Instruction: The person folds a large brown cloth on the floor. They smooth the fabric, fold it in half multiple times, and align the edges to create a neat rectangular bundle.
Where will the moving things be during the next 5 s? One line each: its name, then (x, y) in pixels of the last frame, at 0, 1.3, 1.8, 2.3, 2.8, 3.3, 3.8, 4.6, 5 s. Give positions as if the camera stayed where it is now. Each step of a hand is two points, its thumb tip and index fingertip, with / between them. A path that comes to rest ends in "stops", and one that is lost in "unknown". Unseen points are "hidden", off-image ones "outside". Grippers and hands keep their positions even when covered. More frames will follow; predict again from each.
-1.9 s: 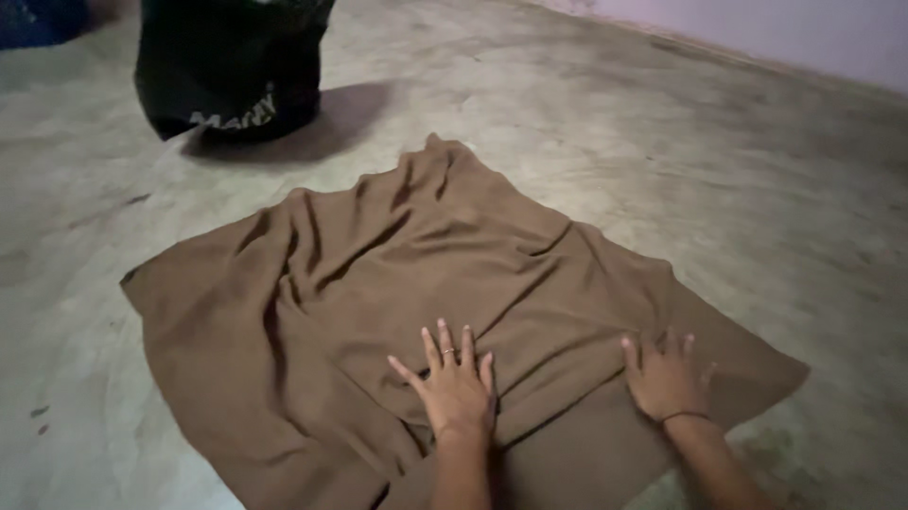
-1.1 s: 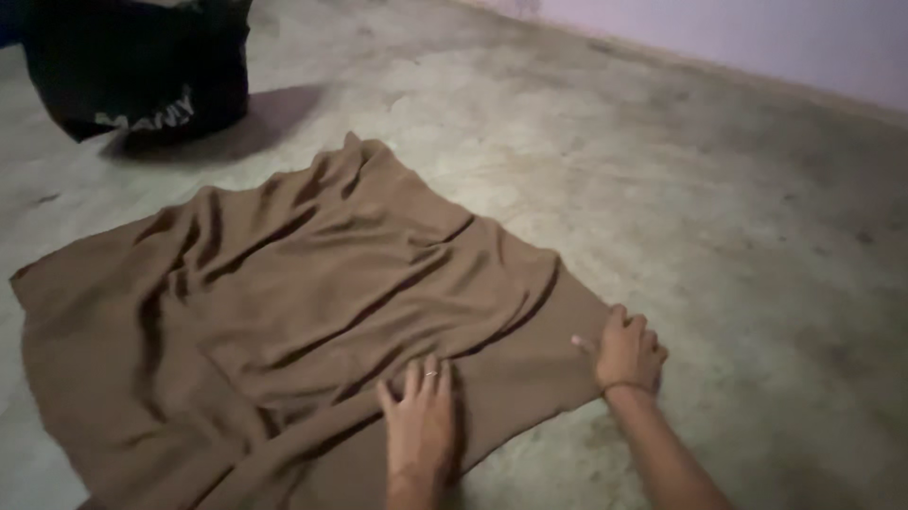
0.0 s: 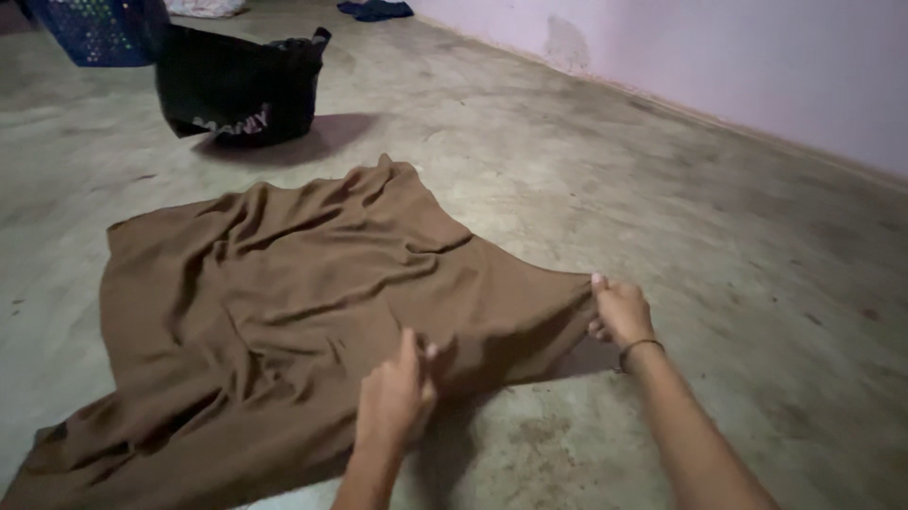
large brown cloth: (305, 319) (336, 336) (333, 349) (333, 349) (319, 359) (266, 352) (223, 367) (235, 378) (241, 363)
left hand: (431, 350)/(420, 350) (518, 465)/(508, 449) (512, 425)/(490, 427) (348, 425)/(344, 411) (164, 492)/(152, 477) outside outside outside outside
right hand: (593, 277)/(585, 288) (664, 366)/(664, 355) (560, 371)/(565, 358) (389, 375)/(387, 361) (266, 416)/(257, 405) (131, 477)/(106, 463) (58, 495)/(62, 480) outside/(92, 467) (146, 499)/(177, 448)

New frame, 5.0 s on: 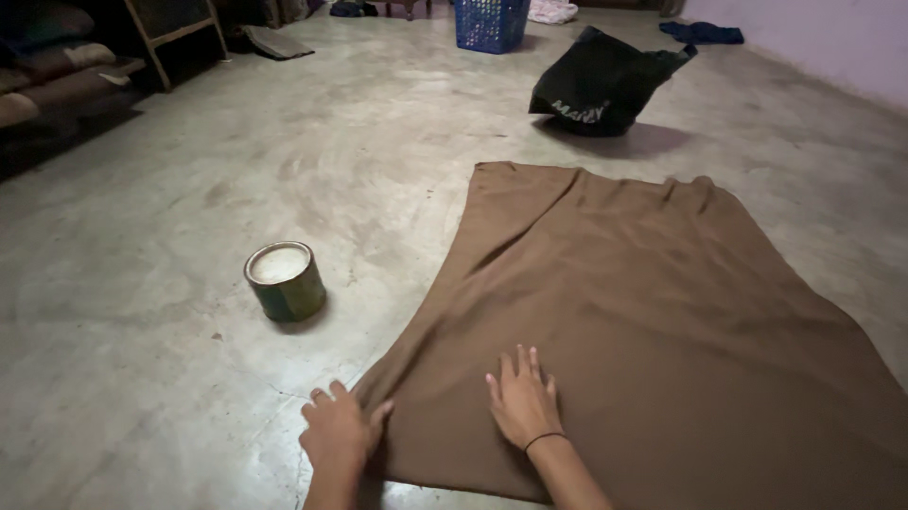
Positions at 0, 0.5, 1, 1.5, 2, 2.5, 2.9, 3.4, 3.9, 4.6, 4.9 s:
large brown cloth: (624, 319) (622, 323) (650, 334) (664, 332) (677, 332) (702, 340) (700, 337) (709, 336) (721, 335) (712, 324) (689, 313)
left hand: (385, 402)/(347, 395) (367, 397)/(329, 408) (494, 319)/(461, 324) (451, 285)/(432, 295) (455, 287)/(418, 285) (676, 444)/(662, 385) (609, 380)/(608, 373) (655, 408)/(660, 392) (639, 397)/(632, 381) (663, 392)/(663, 381) (652, 356)/(647, 345)
right hand: (490, 378)/(506, 355) (511, 401)/(544, 375) (478, 420)/(501, 365) (592, 412)/(591, 394) (693, 438)/(687, 411) (689, 434)/(674, 392) (697, 434)/(696, 397) (703, 429)/(697, 400) (799, 460)/(785, 426) (791, 444)/(775, 404) (787, 405)/(795, 375)

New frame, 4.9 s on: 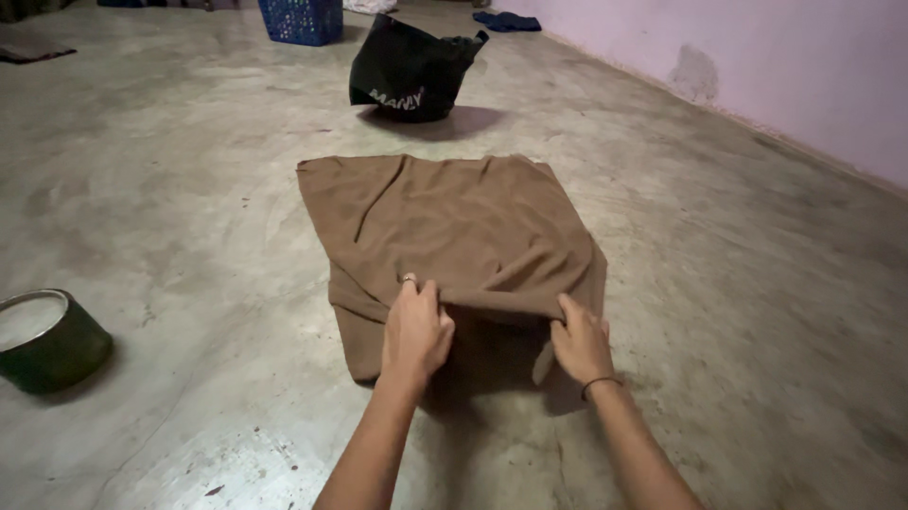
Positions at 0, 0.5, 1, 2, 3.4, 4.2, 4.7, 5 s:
large brown cloth: (454, 262) (461, 294) (445, 295) (456, 311) (445, 255) (454, 246) (460, 251) (467, 261)
left hand: (436, 306)/(434, 298) (436, 401)/(432, 396) (402, 298)/(386, 267) (415, 363)/(416, 359) (329, 192)/(323, 200) (310, 210)/(306, 222) (344, 177)/(333, 165) (402, 233)/(386, 209)
right hand: (557, 319)/(561, 294) (522, 376)/(534, 386) (545, 306)/(548, 289) (519, 387)/(522, 366) (586, 230)/(576, 240) (615, 242)/(620, 241) (590, 193)/(613, 188) (530, 235)/(552, 220)

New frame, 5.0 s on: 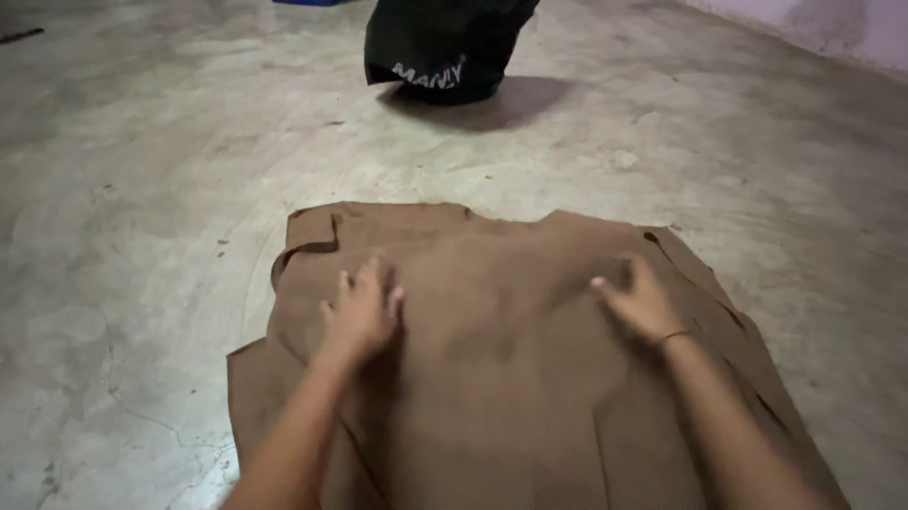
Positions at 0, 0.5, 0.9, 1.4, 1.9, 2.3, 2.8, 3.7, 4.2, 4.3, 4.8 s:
large brown cloth: (511, 361) (505, 375) (505, 375) (505, 375) (509, 382) (531, 407) (535, 412) (560, 470) (560, 470) (560, 470) (488, 479)
left hand: (400, 294)/(374, 255) (499, 364)/(482, 314) (560, 401)/(538, 357) (596, 465)/(579, 402) (577, 490)/(562, 420) (576, 496)/(566, 429) (605, 495)/(575, 424) outside/(645, 465) (461, 474)/(443, 437) (397, 477)/(363, 451) outside
right hand: (591, 284)/(618, 254) (635, 360)/(657, 322) (677, 420)/(701, 386) outside/(767, 453) outside/(787, 482) outside outside/(887, 505) outside/(860, 485) (550, 456)/(560, 425) (470, 466)/(485, 447) outside/(361, 509)

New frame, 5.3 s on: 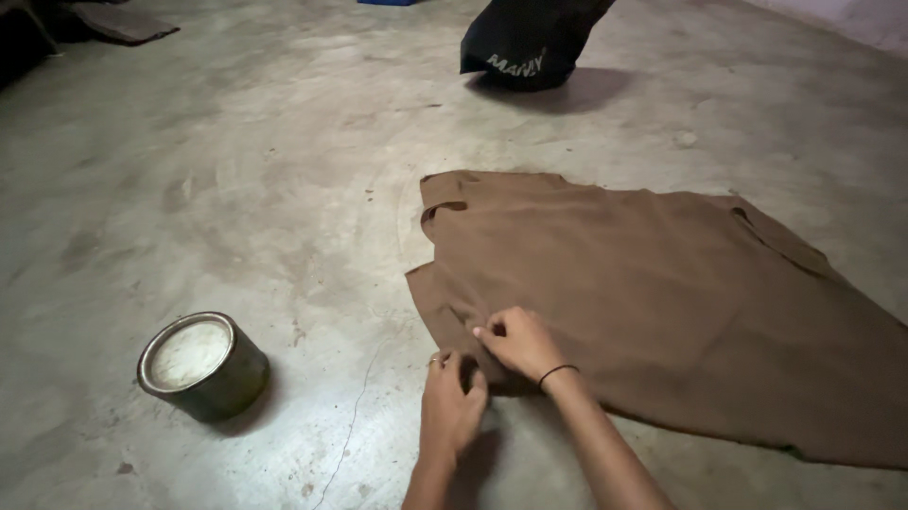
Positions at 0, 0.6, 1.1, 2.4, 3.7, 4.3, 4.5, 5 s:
large brown cloth: (617, 305) (605, 299) (615, 304) (609, 307) (616, 291) (581, 291) (560, 294) (542, 301)
left hand: (482, 373)/(471, 355) (444, 375)/(433, 376) (385, 313)/(398, 312) (490, 345)/(476, 319) (606, 344)/(574, 297) (451, 303)/(434, 262) (444, 294)/(441, 255) (501, 315)/(451, 282)
right hand: (475, 331)/(490, 333) (503, 339)/(514, 330) (525, 383)/(516, 325) (497, 372)/(510, 333) (720, 377)/(750, 342) (574, 388)/(600, 354) (518, 392)/(538, 383) (595, 327)/(602, 286)

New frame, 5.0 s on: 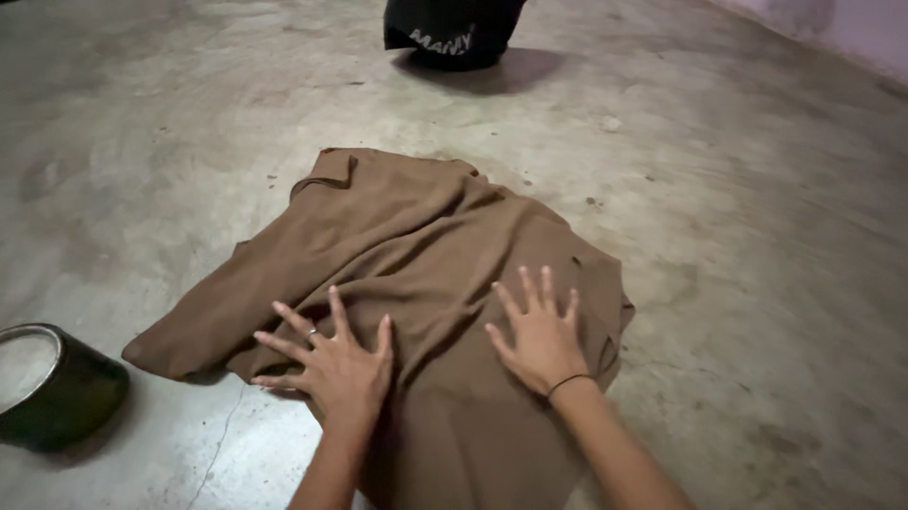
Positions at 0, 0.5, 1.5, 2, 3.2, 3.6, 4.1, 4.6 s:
large brown cloth: (426, 305) (426, 284) (375, 290) (357, 283) (373, 276) (370, 276) (384, 286) (372, 288)
left hand: (387, 322)/(327, 287) (361, 293)/(316, 261) (367, 286)/(343, 247) (459, 281)/(456, 261) (402, 284)/(380, 262) (511, 269)/(501, 243) (551, 340)/(545, 283) (498, 384)/(505, 340)
right hand: (490, 331)/(499, 285) (475, 318)/(483, 276) (518, 309)/(566, 302) (514, 258)/(512, 274) (595, 311)/(623, 321) (614, 307)/(618, 313) (562, 274)/(551, 284) (585, 313)/(592, 310)

